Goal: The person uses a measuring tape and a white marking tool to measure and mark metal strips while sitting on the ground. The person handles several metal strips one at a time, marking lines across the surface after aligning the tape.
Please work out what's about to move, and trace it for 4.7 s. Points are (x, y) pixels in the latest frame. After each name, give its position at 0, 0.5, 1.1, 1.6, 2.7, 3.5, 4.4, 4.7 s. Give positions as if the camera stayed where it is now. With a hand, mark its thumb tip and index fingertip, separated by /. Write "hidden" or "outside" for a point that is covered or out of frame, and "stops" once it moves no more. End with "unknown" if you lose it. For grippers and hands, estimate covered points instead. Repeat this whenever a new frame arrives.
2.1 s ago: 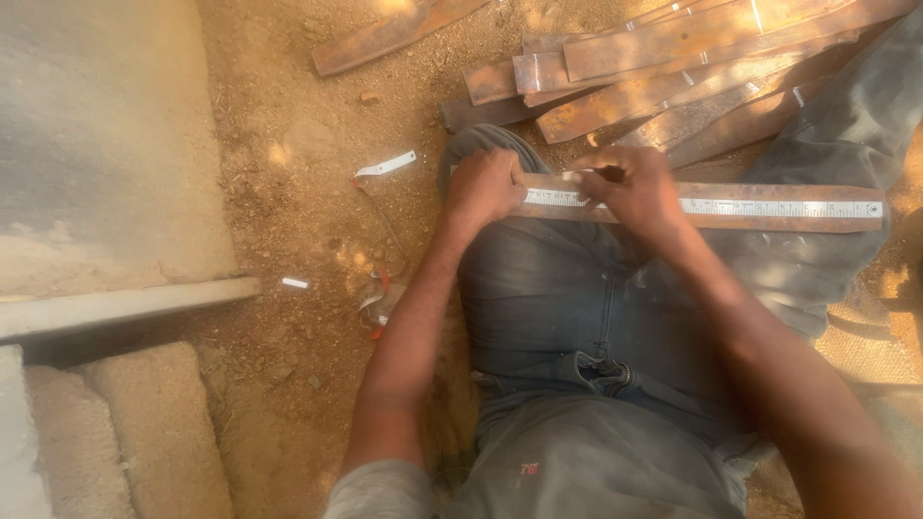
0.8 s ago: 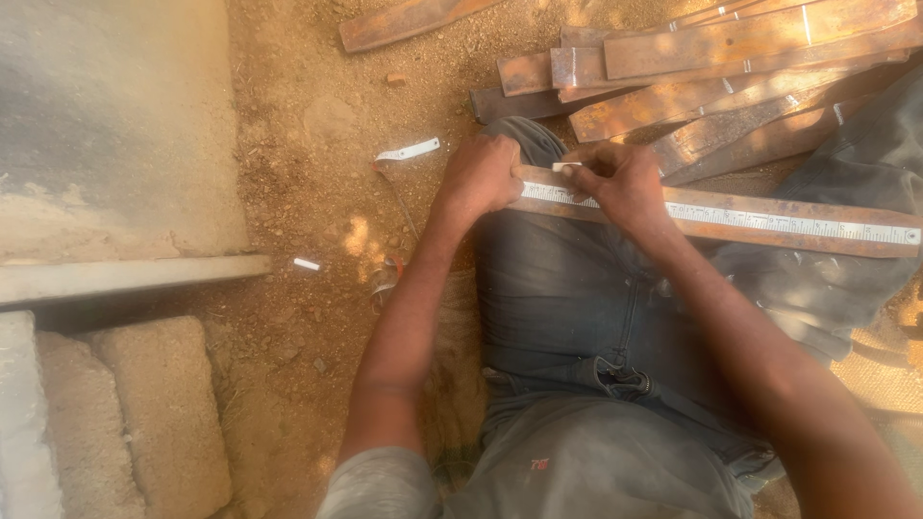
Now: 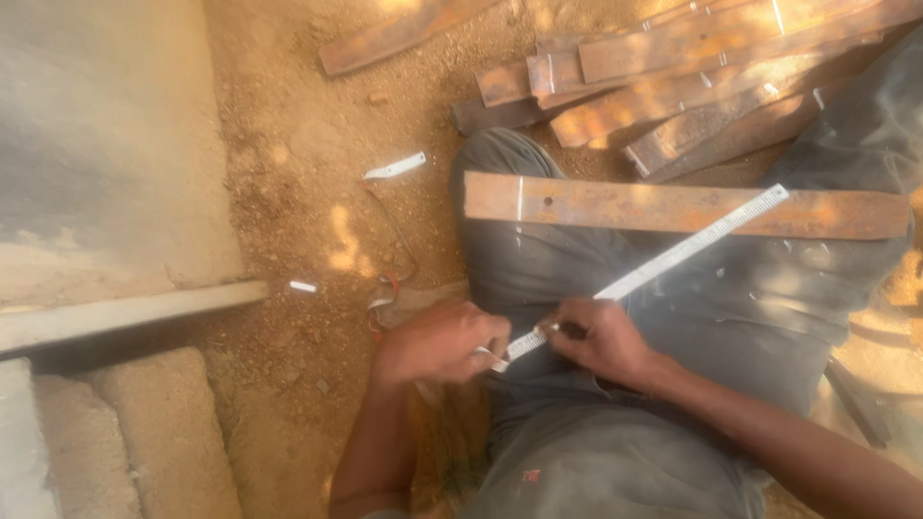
white and orange measuring tape: (526, 343) (526, 328) (473, 305) (554, 193) (547, 202) (546, 204) (536, 204) (532, 207)
small white chalk piece: (555, 327) (592, 317) hidden hidden hidden hidden hidden hidden
left hand: (490, 347)/(494, 349) (481, 316)/(482, 317) (576, 352)/(579, 305) (505, 190)/(501, 195) (477, 192)/(488, 192) (477, 190)/(486, 193) (479, 195)/(473, 191) (481, 195)/(476, 190)
right hand: (552, 322)/(551, 315) (577, 342)/(574, 334) (608, 334)/(605, 325) (672, 206)/(676, 207) (694, 210)/(708, 208) (702, 214)/(712, 213) (683, 214)/(697, 210) (716, 202)/(725, 197)

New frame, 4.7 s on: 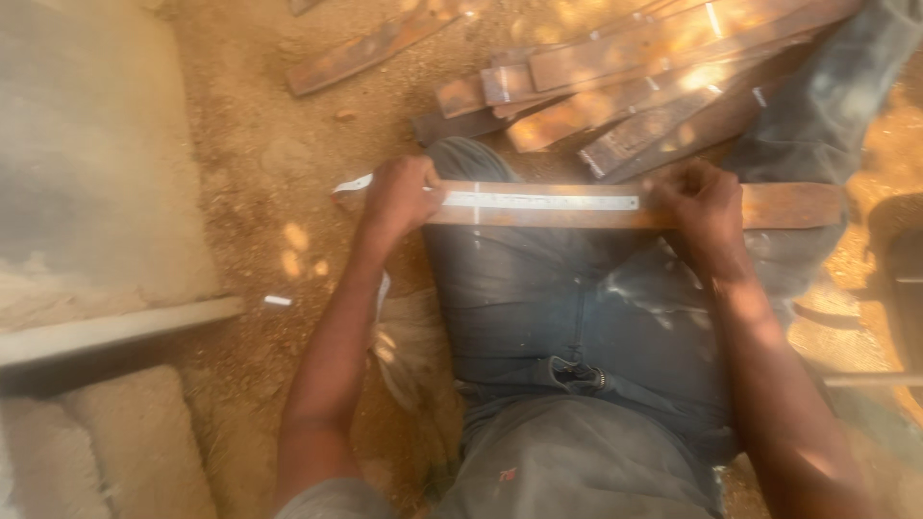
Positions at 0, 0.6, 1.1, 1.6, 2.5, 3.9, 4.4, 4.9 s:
rusty metal strip with a hole near one end: (630, 208) (630, 208) (630, 208) (630, 208) (649, 205) (614, 210) (606, 199) (613, 198)
white and orange measuring tape: (490, 200) (492, 201) (492, 202) (491, 200) (552, 198) (342, 149) (267, 370) (267, 370)
small white chalk piece: hidden (655, 195) (646, 191) (660, 247) hidden (776, 244) (675, 170) hidden
left hand: (440, 192)/(434, 188) (437, 194)/(434, 192) (438, 196)/(437, 192) (436, 193)/(435, 191) (502, 198)/(494, 193) (338, 180)/(332, 187) (323, 230)/(324, 236) (450, 180)/(441, 202)
right hand: (662, 184)/(672, 179) (665, 194)/(669, 190) (650, 191)/(654, 184) (668, 248)/(666, 243) (720, 189)/(720, 180) (781, 188)/(774, 200) (681, 164)/(667, 168) (666, 168)/(673, 179)

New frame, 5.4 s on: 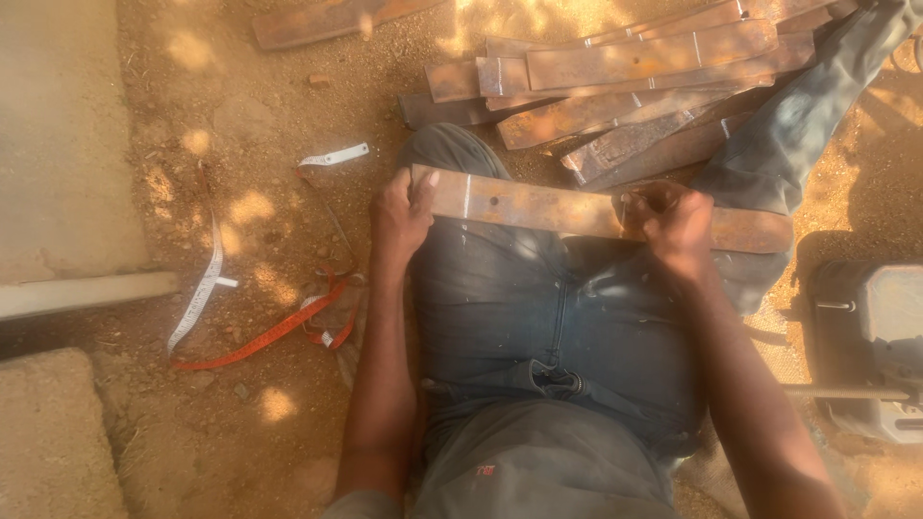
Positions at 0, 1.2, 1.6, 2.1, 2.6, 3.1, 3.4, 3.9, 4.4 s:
rusty metal strip with a hole near one end: (596, 215) (589, 220) (585, 220) (609, 199) (625, 178) (580, 126) (586, 97) stops
curved rusty metal strip with a center hole: (382, 7) (382, 7) (382, 7) (382, 7) (382, 7) (382, 7) (382, 7) (382, 7) (417, 10)
left hand: (435, 174)/(423, 198) (432, 175)/(423, 199) (432, 176)/(420, 199) (448, 139)/(440, 155) (463, 87)/(458, 93) (441, 102)/(435, 111) (380, 80)/(380, 92) (335, 54)/(350, 64) (321, 55)/(336, 54)
right hand: (633, 201)/(633, 199) (475, 174)/(474, 169) (468, 229)/(472, 222) (780, 212)/(766, 222) (786, 215)/(790, 227) (702, 123)/(710, 122) (726, 125)/(732, 117) (726, 113)/(733, 115) (707, 107)/(720, 110)

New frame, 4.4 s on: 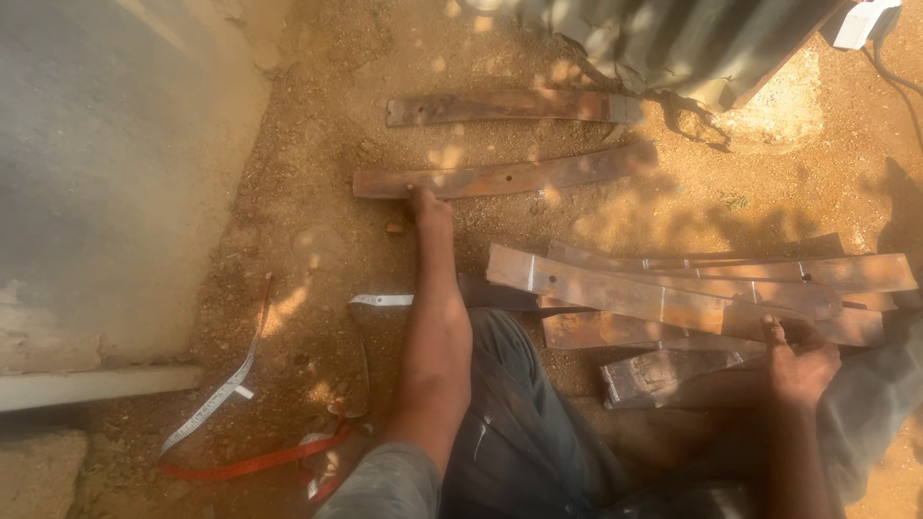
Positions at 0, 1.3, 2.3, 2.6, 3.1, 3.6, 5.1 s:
curved rusty metal strip with a center hole: (508, 179) (507, 184) (690, 502) (621, 478) (605, 455) (594, 432) (613, 472)
left hand: (413, 181)/(425, 181) (395, 153)/(446, 173) (492, 367)/(503, 414) (459, 386)/(458, 410) (399, 400)/(441, 373) (339, 346)/(375, 333) (384, 392)/(389, 372)
right hand: (769, 321)/(782, 327) (772, 318)/(778, 333) outside outside outside (772, 505)/outside unknown

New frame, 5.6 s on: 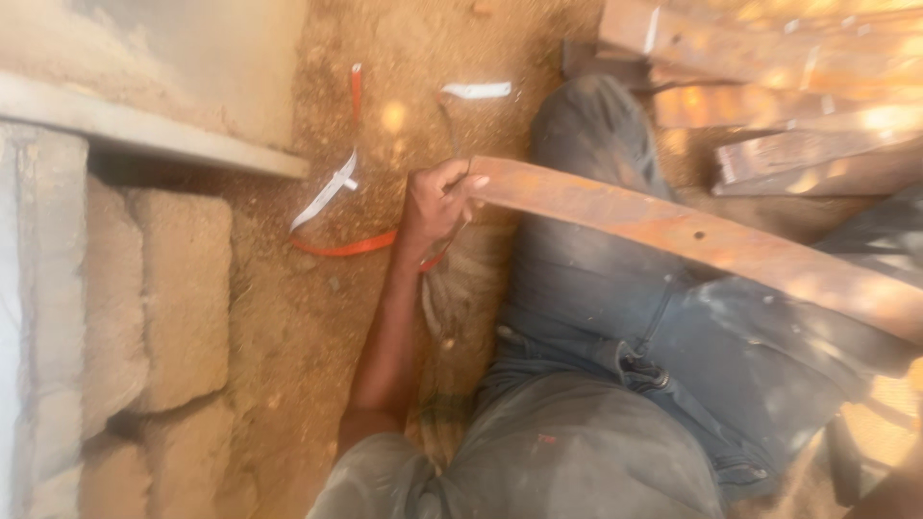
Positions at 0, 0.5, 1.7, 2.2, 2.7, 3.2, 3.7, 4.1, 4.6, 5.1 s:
curved rusty metal strip with a center hole: (699, 235) (714, 232) hidden hidden hidden (735, 254) stops
white and orange measuring tape: (358, 247) (358, 247) (358, 247) (358, 247) (539, 122) (555, 236) (591, 233) (770, 255) (756, 268) (760, 266)
left hand: (478, 179)/(481, 178) (501, 154)/(504, 154) (426, 98)/(421, 97) (331, 91)/(301, 80) (526, 127)/(528, 127) (729, 253)/(723, 260) (803, 266)/(795, 257) (733, 236)/(729, 231) (726, 239)/(716, 234) (713, 238)/(704, 243)
right hand: (890, 315)/(897, 302) outside unknown

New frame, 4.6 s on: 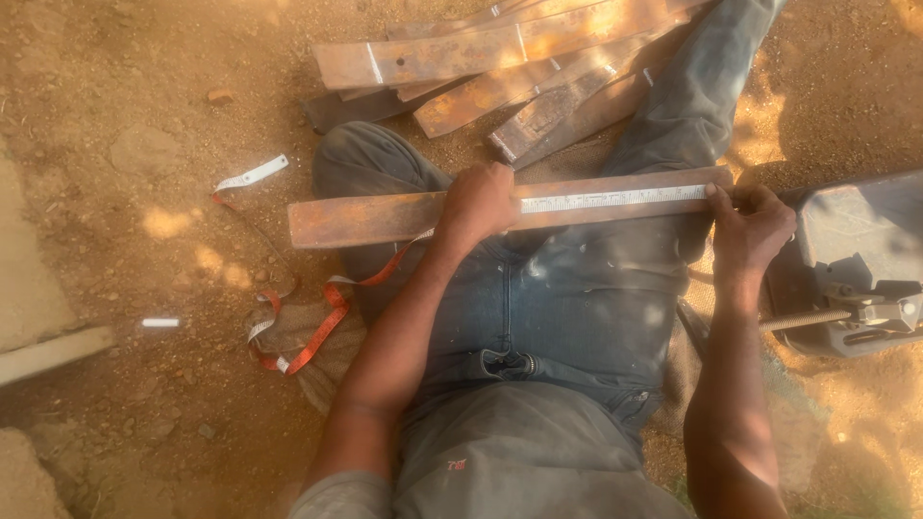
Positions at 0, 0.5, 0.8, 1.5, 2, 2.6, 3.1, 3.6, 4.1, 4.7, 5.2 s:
curved rusty metal strip with a center hole: (519, 206) (519, 206) (519, 206) (519, 206) (519, 206) (508, 199) (509, 199) (512, 199) (498, 208) stops
white and orange measuring tape: (545, 205) (545, 203) (542, 203) (534, 189) (530, 183) (374, 272) (373, 273) (373, 271) (429, 215) (348, 198) (360, 208)
small white chalk piece: hidden (791, 214) (766, 190) (700, 174) (619, 176) (522, 179) (518, 177) (527, 247) (505, 201) (515, 185) (522, 175)
left hand: (510, 194)/(503, 193) (500, 198)/(498, 205) (503, 197)/(498, 202) (490, 189)/(490, 206) (484, 186)/(486, 198) (488, 159)/(484, 159) (490, 159)/(481, 149) (487, 159)/(484, 152) (441, 204)/(439, 208) (273, 196)/(270, 197) (281, 208)/(280, 205)
right hand: (713, 191)/(724, 195) (789, 199)/(786, 186) (770, 191)/(769, 175) (707, 174)/(709, 169) (719, 227)/(713, 230) (529, 180)/(529, 171) (525, 179)/(523, 168) (531, 253)/(530, 244) (489, 224)/(476, 173) (492, 170)/(526, 172) (508, 188)/(498, 178)

